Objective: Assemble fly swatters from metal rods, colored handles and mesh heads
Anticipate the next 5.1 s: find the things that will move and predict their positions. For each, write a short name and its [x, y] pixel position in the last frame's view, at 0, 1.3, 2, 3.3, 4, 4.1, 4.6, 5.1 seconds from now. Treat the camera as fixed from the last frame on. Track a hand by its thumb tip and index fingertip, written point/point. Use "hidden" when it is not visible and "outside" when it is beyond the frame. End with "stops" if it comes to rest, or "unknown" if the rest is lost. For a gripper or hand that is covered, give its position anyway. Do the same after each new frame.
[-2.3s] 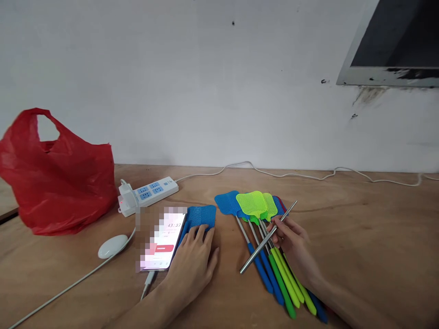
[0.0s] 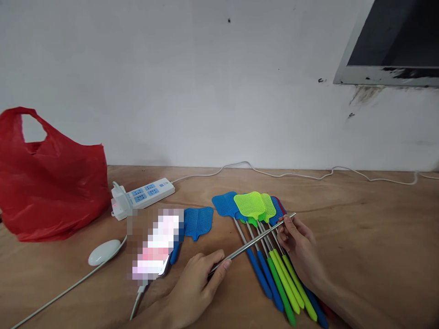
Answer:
telescopic metal rod: [250, 243] [238, 252] [238, 256] [219, 262] [222, 263] [224, 264] [225, 263] [227, 262]
blue mesh swatter head: [226, 204] [226, 204] [226, 204] [226, 204] [226, 204] [226, 204] [230, 192] [255, 169]
telescopic metal rod: [241, 233] [241, 233] [241, 233] [241, 233] [241, 233] [241, 233] [246, 221] [264, 209]
blue handle grip: [259, 273] [259, 273] [259, 273] [259, 273] [259, 273] [259, 273] [267, 263] [274, 256]
left hand: [230, 260]/[221, 281] [230, 263]/[224, 280] [233, 266]/[221, 286] [222, 268]/[224, 261] [228, 273]/[226, 266] [228, 272]/[227, 267] stops
right hand: [283, 217]/[282, 225] [270, 226]/[268, 236] [264, 230]/[257, 234] [260, 236]/[257, 238] [256, 262]/[260, 260] [256, 262]/[261, 263] [258, 249]/[268, 257] [265, 235]/[263, 232]

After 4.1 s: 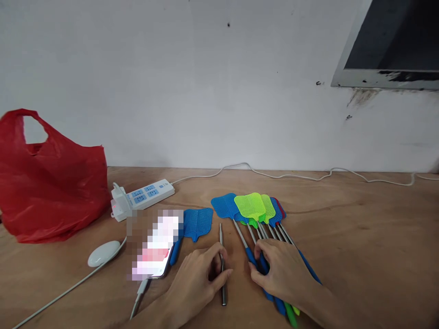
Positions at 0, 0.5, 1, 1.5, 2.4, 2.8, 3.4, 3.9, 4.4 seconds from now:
telescopic metal rod: [223, 264] [225, 264] [227, 262] [234, 268] stops
blue mesh swatter head: [224, 205] [229, 193] [254, 169] [264, 182] [297, 212] [297, 208] [292, 219] [302, 208] [302, 208]
telescopic metal rod: [241, 235] [245, 222] [263, 209] [273, 214] [259, 240] [254, 236] [247, 251] [253, 244] [254, 244]
blue handle grip: [258, 272] [266, 263] [273, 256] [288, 264] [230, 266] [222, 262] [213, 276] stops
left hand: [227, 272]/[226, 267] [228, 274]/[227, 267] [230, 273]/[227, 270] [227, 270]/[227, 276] [236, 266]/[233, 287] [233, 259]/[232, 283] [237, 265]/[220, 285] stops
right hand: [255, 262]/[260, 263] [257, 249]/[267, 258] [264, 235]/[262, 232] [272, 221]/[265, 221] [270, 221]/[264, 229] [269, 226]/[265, 228] [263, 234]/[261, 236] [273, 225]/[272, 229] [275, 222]/[274, 229]

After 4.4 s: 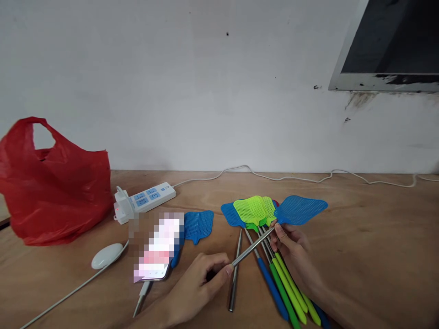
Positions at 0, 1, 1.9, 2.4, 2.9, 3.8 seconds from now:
blue mesh swatter head: [300, 210] [297, 215] [289, 222] [315, 210] [262, 195] [255, 199]
telescopic metal rod: [253, 246] [244, 253] [242, 247] [265, 231] [283, 265] [283, 271]
blue handle grip: [211, 276] [192, 290] [210, 269] [196, 292] [205, 248] [192, 237]
left hand: [236, 264]/[218, 285] [217, 279]/[205, 300] [226, 263]/[224, 280] [217, 265]/[203, 296] [212, 244]/[204, 258] [198, 238]/[193, 247]
right hand: [274, 224]/[274, 231] [276, 222]/[269, 226] [263, 228]/[251, 238] [280, 216]/[280, 224] [266, 215]/[266, 235] [263, 224]/[266, 247]

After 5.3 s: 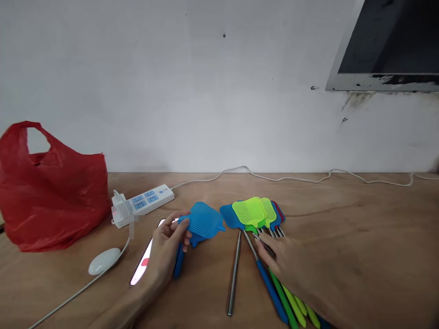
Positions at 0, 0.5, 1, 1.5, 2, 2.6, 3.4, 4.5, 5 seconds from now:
blue mesh swatter head: [205, 220] [228, 245] [205, 225] [202, 229] [204, 228] [207, 228] [203, 228] stops
telescopic metal rod: [270, 249] [295, 275] [295, 272] [294, 267] [293, 267] [293, 270] [264, 260] [262, 278] [249, 280]
left hand: [193, 217]/[189, 212] [210, 230]/[209, 227] [199, 223]/[200, 221] [197, 231]/[198, 224] [202, 247]/[205, 228] [208, 244]/[205, 226] [215, 258]/[221, 256] [232, 296]/[243, 257] [231, 296]/[241, 247]
right hand: [257, 242]/[263, 255] [254, 239]/[245, 241] [261, 230]/[251, 233] [264, 226]/[256, 238] [265, 226]/[258, 238] [264, 225]/[260, 238] [255, 229]/[255, 231] [250, 242]/[248, 226] [254, 242]/[247, 229]

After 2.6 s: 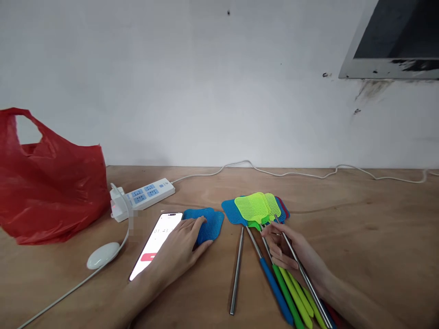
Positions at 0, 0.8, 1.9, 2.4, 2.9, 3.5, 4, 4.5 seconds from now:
telescopic metal rod: [302, 271] [269, 258] [267, 278] [253, 279] [247, 278] [247, 278] [245, 273] [245, 273]
left hand: [209, 239]/[206, 222] [217, 255]/[223, 253] [234, 295]/[246, 255] [234, 295]/[244, 244] [227, 280]/[247, 256] [227, 283]/[245, 262] [230, 290]/[241, 258] [232, 288]/[243, 259]
right hand: [269, 222]/[264, 236] [260, 226]/[259, 227] [254, 240]/[251, 222] [257, 239]/[251, 226] [262, 258]/[257, 261] [250, 285]/[256, 272] outside/[255, 290] [258, 250]/[256, 247]

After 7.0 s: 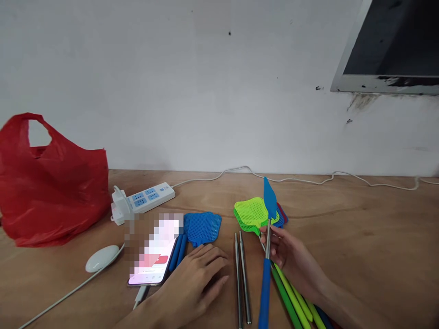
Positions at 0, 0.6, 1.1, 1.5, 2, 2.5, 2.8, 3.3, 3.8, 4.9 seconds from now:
blue mesh swatter head: [270, 198] [288, 200] [293, 201] [295, 210] [298, 217] [299, 213] [315, 204] [285, 203] [284, 204] [280, 206]
telescopic metal rod: [268, 240] [259, 236] [257, 234] [258, 236] [255, 246] [255, 247] [268, 238] [271, 269] [269, 272] [267, 277]
blue handle grip: [265, 294] [232, 268] [228, 265] [225, 263] [224, 267] [227, 274] [225, 275] [191, 244] [197, 258] hidden
left hand: [226, 278]/[236, 276] [231, 275]/[227, 284] [228, 269]/[221, 281] [226, 268]/[221, 272] [227, 269]/[220, 283] [232, 265]/[222, 298] [229, 268]/[222, 301] [191, 242]/[182, 255] [199, 238]/[195, 230] [197, 246]/[203, 241]
right hand: [268, 225]/[261, 230] [271, 228]/[258, 226] [271, 229]/[258, 224] [272, 227]/[259, 224] [268, 233]/[262, 239] [271, 230]/[266, 240] [289, 213]/[288, 221] [274, 221]/[276, 237] [271, 224]/[273, 241] [269, 225]/[264, 238]

